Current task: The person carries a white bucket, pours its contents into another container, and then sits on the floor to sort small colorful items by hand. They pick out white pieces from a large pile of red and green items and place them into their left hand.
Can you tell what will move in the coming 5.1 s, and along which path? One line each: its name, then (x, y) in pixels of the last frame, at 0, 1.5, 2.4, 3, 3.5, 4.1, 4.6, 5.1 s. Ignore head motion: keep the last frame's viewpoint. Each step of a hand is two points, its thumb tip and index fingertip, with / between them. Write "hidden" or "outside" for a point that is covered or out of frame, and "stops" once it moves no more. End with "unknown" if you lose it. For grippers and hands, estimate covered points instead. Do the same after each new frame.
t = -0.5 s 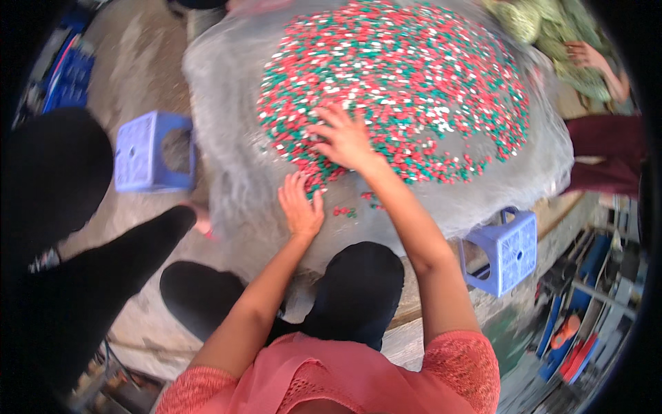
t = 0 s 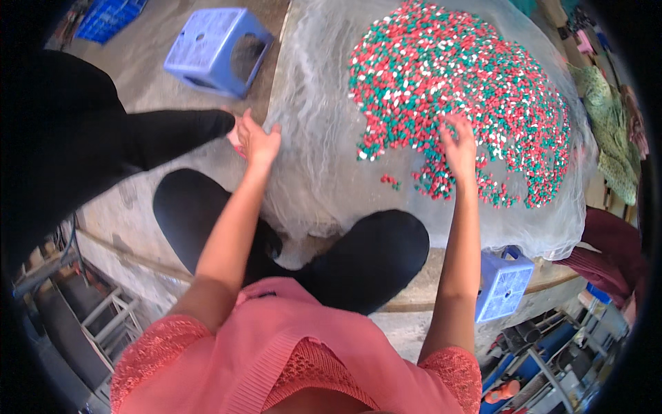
translucent white mesh net: (419, 135) (431, 136) (478, 127) (467, 119) (461, 130) (483, 130) (471, 131) (484, 135)
pile of small red, green and white pieces: (455, 103) (483, 112) (483, 112) (483, 112) (483, 112) (483, 112) (483, 112) (506, 109)
left hand: (277, 126)/(251, 111) (370, 198)/(385, 179) (411, 17)/(413, 94) (346, 39)/(325, 60) (347, 14)/(324, 60) (421, 29)/(457, 31) (439, 0)/outside unknown
right hand: (443, 130)/(446, 118) (460, 198)/(404, 240) unknown

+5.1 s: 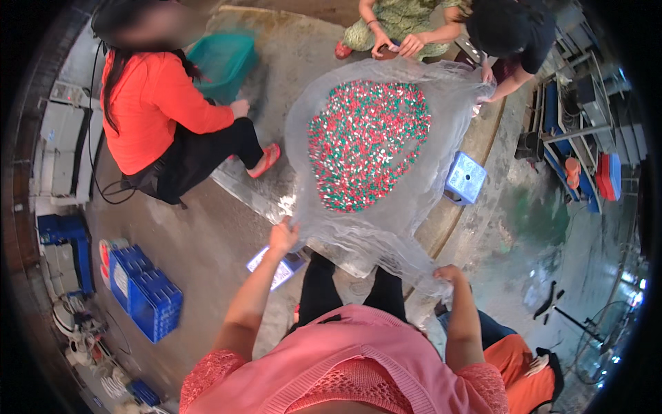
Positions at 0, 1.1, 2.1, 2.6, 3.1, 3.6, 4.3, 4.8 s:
translucent white mesh net: (374, 166) (370, 190) (367, 202) (368, 202) (365, 205) (364, 217) (377, 200) (384, 193)
pile of small red, green and white pieces: (365, 140) (371, 151) (364, 162) (364, 167) (362, 168) (362, 166) (378, 163) (381, 163)
left hand: (294, 228)/(284, 221) (263, 262)/(254, 258) (275, 255)/(266, 254) (278, 259)/(269, 261) (278, 260)/(269, 262) (280, 260)/(270, 266) (280, 273)/(269, 280) (287, 250)/(278, 261)
right hand: (428, 276)/(432, 275) (410, 272)/(420, 275) (407, 284)/(417, 283) (408, 287)/(417, 285) (405, 288)/(416, 286) (418, 294)/(423, 296) (435, 295)/(443, 300) (421, 297)/(429, 299)

